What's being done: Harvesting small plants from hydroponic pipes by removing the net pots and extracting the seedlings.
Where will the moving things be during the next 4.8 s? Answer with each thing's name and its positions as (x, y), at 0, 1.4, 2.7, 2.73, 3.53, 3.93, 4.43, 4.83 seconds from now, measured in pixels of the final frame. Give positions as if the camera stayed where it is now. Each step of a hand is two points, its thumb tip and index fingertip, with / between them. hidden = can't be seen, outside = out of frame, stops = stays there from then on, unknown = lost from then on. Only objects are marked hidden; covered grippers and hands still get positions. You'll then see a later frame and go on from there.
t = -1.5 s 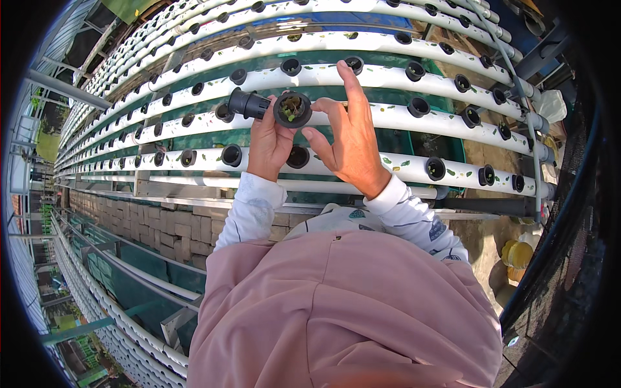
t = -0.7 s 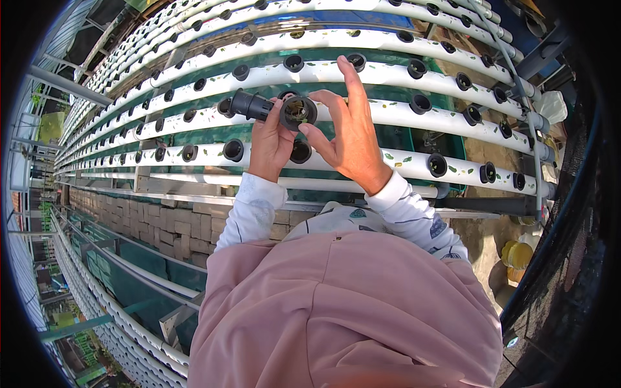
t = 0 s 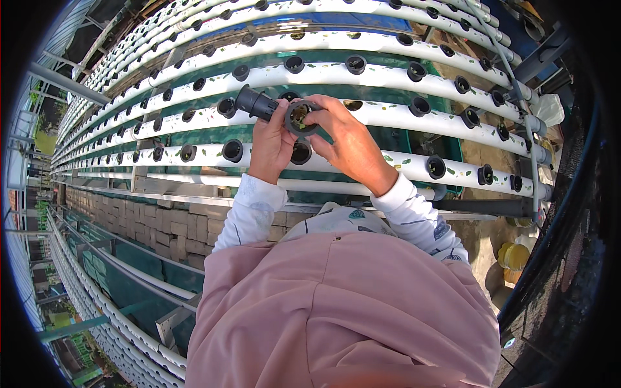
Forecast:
grey net pot with seedling: (303, 116) (288, 120) (356, 31) stops
stack of black net pots: (256, 103) (241, 104) (203, 178) (204, 179) (214, 179) (223, 160) (241, 148) (276, 153)
left hand: (279, 102)/(283, 100) (257, 105)/(273, 102) (227, 172)/(218, 164) (228, 173)/(218, 165) (238, 174)/(227, 165) (252, 155)/(236, 143) (272, 143)/(255, 131) (305, 151)/(286, 134)
right hand: (312, 140)/(311, 121) (284, 145)/(288, 108) (354, 40)/(353, 26) (354, 41)/(353, 27) (391, 57)/(374, 30) (498, 93)/(496, 62) (467, 162)/(472, 148) (424, 124)/(434, 98)

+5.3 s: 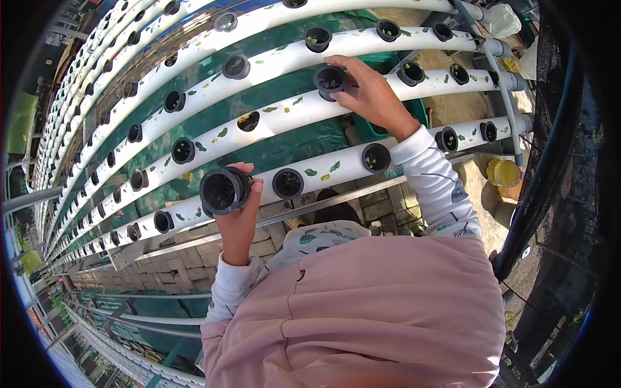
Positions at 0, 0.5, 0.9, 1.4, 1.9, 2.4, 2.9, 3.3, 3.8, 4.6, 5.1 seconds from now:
stack of black net pots: (225, 189) (251, 151) (245, 170) (232, 192) (250, 211) (245, 232) (252, 237) (253, 254) (302, 223) (265, 227) (359, 75)
black net pot: (331, 81) (312, 99) (251, 163) (227, 191) (249, 218) (245, 238) (234, 247) (240, 274) (311, 227) (276, 238) (373, 68)
left hand: (260, 184)/(245, 168) (273, 165)/(261, 149) (267, 175)/(252, 145) (254, 200)/(239, 178) (272, 226)/(255, 192) (265, 241)/(247, 219) (278, 240)/(248, 226) (270, 247)/(245, 245) (311, 231)/(274, 212) (266, 250)/(237, 226) (229, 258)/(213, 244)
right hand: (339, 96)/(329, 62) (326, 123)/(325, 60) (268, 188)/(252, 149) (245, 236)/(232, 178) (258, 252)/(248, 220) (269, 271)/(249, 235) (359, 226)/(350, 209) (351, 215)/(340, 202) (320, 247)/(292, 214) (266, 254)/(256, 214) (340, 94)/(363, 68)

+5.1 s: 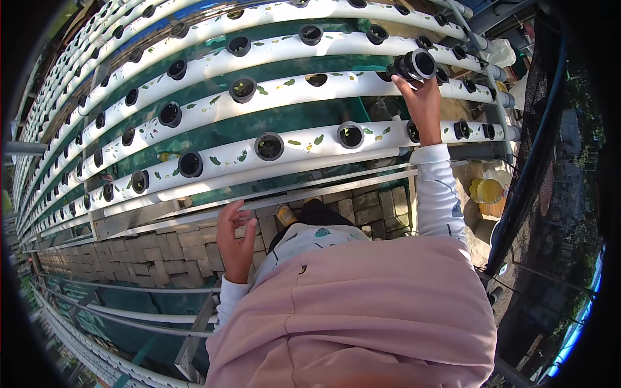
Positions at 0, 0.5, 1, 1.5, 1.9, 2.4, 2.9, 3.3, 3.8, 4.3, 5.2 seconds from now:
stack of black net pots: (406, 68) (386, 69) stops
black net pot: (419, 64) (389, 57) stops
dark net pot with leaf scraps: (128, 136) (128, 136) (128, 136) (128, 136) (128, 136) (125, 129) (115, 127) (118, 120) (121, 124) (120, 136) (133, 128)
black net pot: (177, 69) (177, 69) (177, 69) (177, 69) (177, 69) (177, 69) (177, 69) (177, 69) (177, 69) (177, 69) (121, 104)
left hand: (254, 222)/(241, 203) (243, 234)/(229, 220) (228, 232)/(213, 218) (149, 208)/(141, 196) (141, 146)/(130, 125) (138, 134)/(127, 114) (135, 128)/(112, 114) (140, 125)/(126, 113) (146, 126)/(123, 122) (138, 133)/(114, 118) (148, 134)/(131, 118)
right hand: (393, 77)/(410, 63) (380, 83)/(397, 68) (410, 100)/(420, 78) (270, 180)/(268, 150) (256, 223)/(253, 196) (240, 210)/(237, 186) (232, 200)/(227, 175) unknown

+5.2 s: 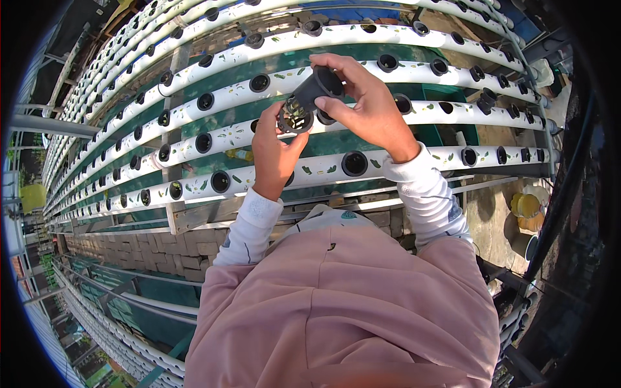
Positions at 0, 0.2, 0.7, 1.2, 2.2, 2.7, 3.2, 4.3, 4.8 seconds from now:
dark net pot with leaf scraps: (295, 116) (299, 121) (314, 144) (507, 89) (446, 104) stops
black net pot: (318, 88) (326, 108) (319, 129) (517, 87) (450, 95) stops
dark grey slotted net pot with seedling: (326, 116) (326, 116) (326, 116) (326, 116) (326, 116) (326, 116) (329, 108) (351, 121) (347, 129)
left hand: (308, 127)/(287, 105) (315, 131)/(295, 106) (325, 160)/(307, 122) (233, 172)/(216, 151) (244, 199)/(235, 183) (256, 206)/(249, 191) (249, 179)/(242, 161) (317, 92)/(342, 96) (309, 94)/(342, 101)
right hand: (323, 102)/(314, 61) (324, 125)/(319, 85) (316, 160)/(318, 104) (499, 85)/(521, 77) (436, 107)/(448, 79) (347, 136)/(340, 106) (332, 126)/(331, 88) (329, 146)/(358, 117) (343, 165)/(356, 140)

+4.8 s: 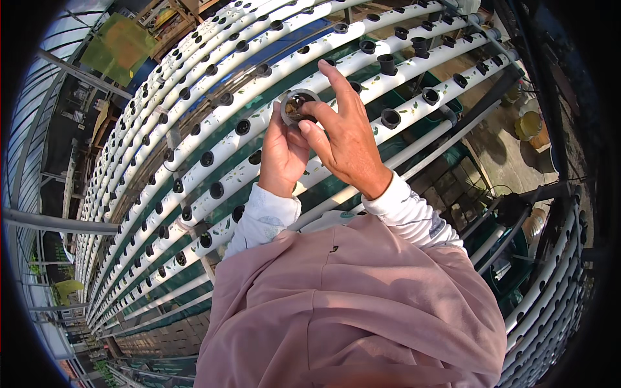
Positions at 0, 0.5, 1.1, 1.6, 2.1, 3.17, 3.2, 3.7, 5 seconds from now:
dark grey slotted net pot with seedling: (300, 108) (300, 113) (291, 116) (290, 120) (300, 119) (314, 107) (318, 107) (372, 99) (360, 86)
left hand: (271, 105)/(294, 98) (272, 110)/(287, 101) (263, 114)/(268, 103) (265, 117)/(274, 106) (274, 114)/(279, 103) (285, 104)/(299, 92) (288, 102)/(302, 90) (332, 95)/(338, 84) (333, 93)/(332, 84)
right hand: (305, 126)/(307, 109) (321, 129)/(317, 118) (313, 147)/(304, 128) (302, 145)/(299, 131) (306, 146)/(303, 126) (445, 135)/(438, 121) (451, 134)/(446, 117) (373, 117)/(378, 79) (368, 88)/(361, 72)

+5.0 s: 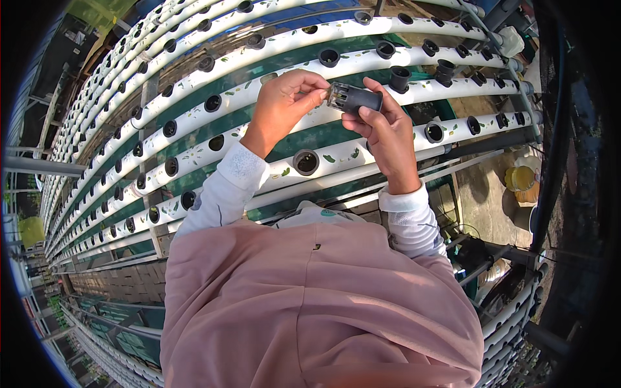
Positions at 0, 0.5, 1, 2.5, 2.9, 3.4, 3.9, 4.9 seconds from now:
dark grey slotted net pot with seedling: (355, 100) (362, 106) (364, 105) (365, 115) (366, 118) (364, 116) (355, 95) (326, 70)
left hand: (320, 98)/(323, 87) (330, 101)/(333, 95) (339, 101)/(340, 97) (336, 105)/(338, 102) (339, 109)/(341, 102) (335, 114)/(337, 109) (329, 99)/(337, 90) (304, 62)/(324, 60)
right hand: (364, 108)/(364, 83) (367, 114)/(371, 90) (371, 115)/(377, 90) (376, 118)/(370, 101) (375, 121)/(371, 105) (373, 121)/(371, 95) (350, 112)/(365, 68) (307, 91)/(326, 71)

